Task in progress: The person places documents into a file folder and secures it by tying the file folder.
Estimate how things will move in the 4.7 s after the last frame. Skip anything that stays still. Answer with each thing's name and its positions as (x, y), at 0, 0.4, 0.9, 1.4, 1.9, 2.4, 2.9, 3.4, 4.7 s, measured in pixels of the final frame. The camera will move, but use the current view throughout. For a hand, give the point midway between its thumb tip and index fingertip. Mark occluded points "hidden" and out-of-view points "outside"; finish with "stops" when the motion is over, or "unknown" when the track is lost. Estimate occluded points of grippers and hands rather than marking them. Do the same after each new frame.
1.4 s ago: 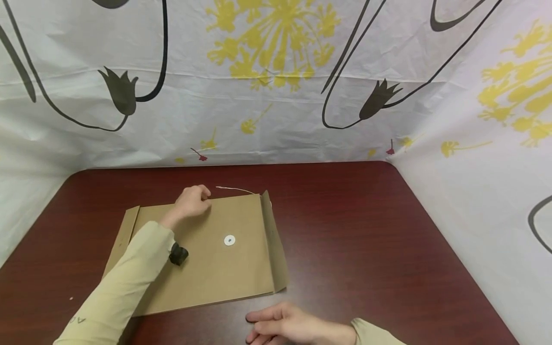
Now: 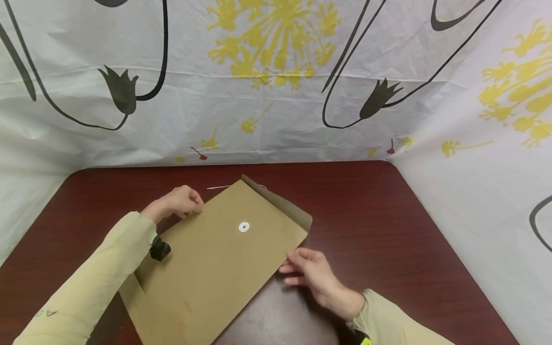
brown string-tie file folder: (211, 262) (241, 266) (264, 261) (264, 260) (264, 261) (264, 262) (264, 267) stops
left hand: (207, 210) (208, 232) (216, 238) (217, 205) (232, 193) (231, 195) (230, 204) (238, 212) (234, 208)
right hand: (289, 257) (305, 228) (307, 208) (306, 211) (306, 208) (299, 190) (295, 198) (294, 206) (288, 201)

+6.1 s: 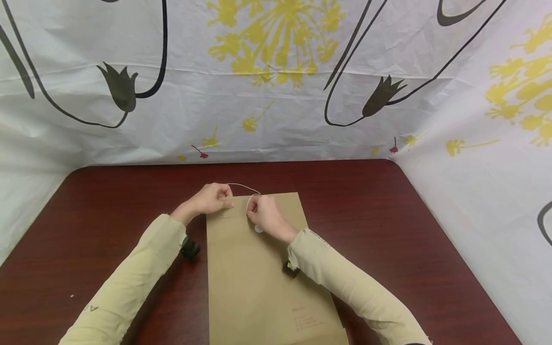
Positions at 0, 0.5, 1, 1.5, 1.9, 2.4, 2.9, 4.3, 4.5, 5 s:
right hand: (255, 213) (255, 217) (253, 220) (253, 233) (249, 227) (250, 248) (247, 248) (275, 270) (281, 273) (290, 302)

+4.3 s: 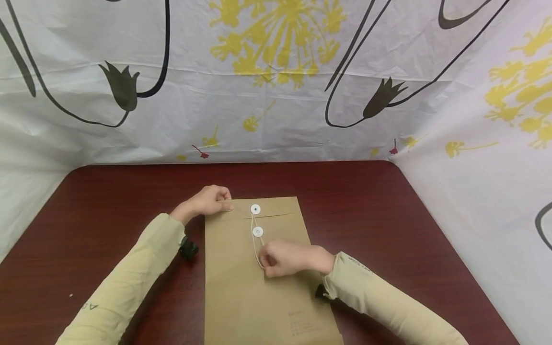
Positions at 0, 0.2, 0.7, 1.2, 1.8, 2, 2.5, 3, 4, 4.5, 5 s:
brown string-tie file folder: (266, 269) (266, 270) (264, 270) (262, 269) (258, 266) (258, 263) (259, 253) (262, 245) (268, 247) (271, 254) (270, 254)
left hand: (234, 206) (234, 206) (234, 207) (231, 206) (224, 203) (220, 201) (208, 199) (196, 215) (195, 271) stops
right hand: (275, 271) (281, 273) (289, 302) (295, 327) (306, 292) (317, 278) (327, 285) (343, 248) (328, 203) (326, 208) (325, 209)

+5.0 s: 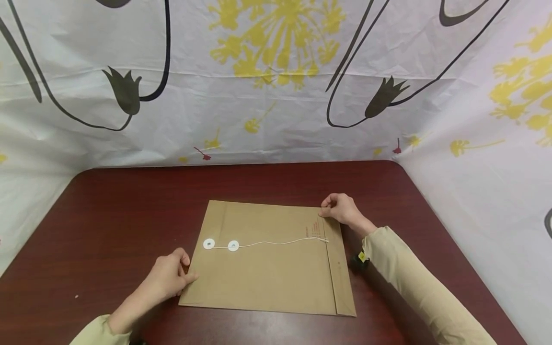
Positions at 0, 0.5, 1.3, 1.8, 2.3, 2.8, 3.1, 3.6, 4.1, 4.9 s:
left hand: (197, 273) (210, 278) (212, 282) (212, 282) (212, 283) (212, 283) (212, 283) (209, 286) stops
right hand: (327, 210) (319, 212) (260, 241) (258, 236) (257, 250) (259, 250) (246, 276) (211, 261) (196, 251) (195, 253)

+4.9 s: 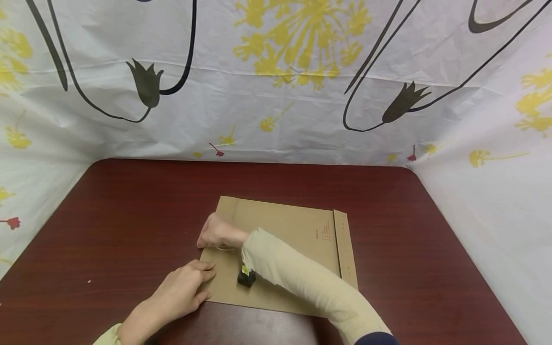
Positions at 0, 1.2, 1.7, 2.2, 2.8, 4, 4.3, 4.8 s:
left hand: (217, 283) (217, 283) (214, 247) (217, 225) (225, 218) (262, 248) (259, 253) (265, 258)
right hand: (205, 248) (217, 208) (238, 204) (241, 209) (245, 209) stops

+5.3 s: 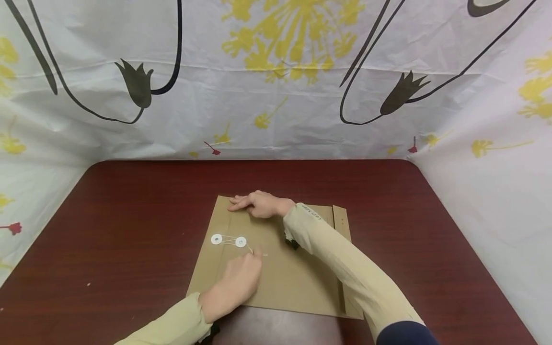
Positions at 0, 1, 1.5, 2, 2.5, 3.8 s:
left hand: (261, 263) (257, 267) (254, 272) (222, 275) (215, 285) unknown

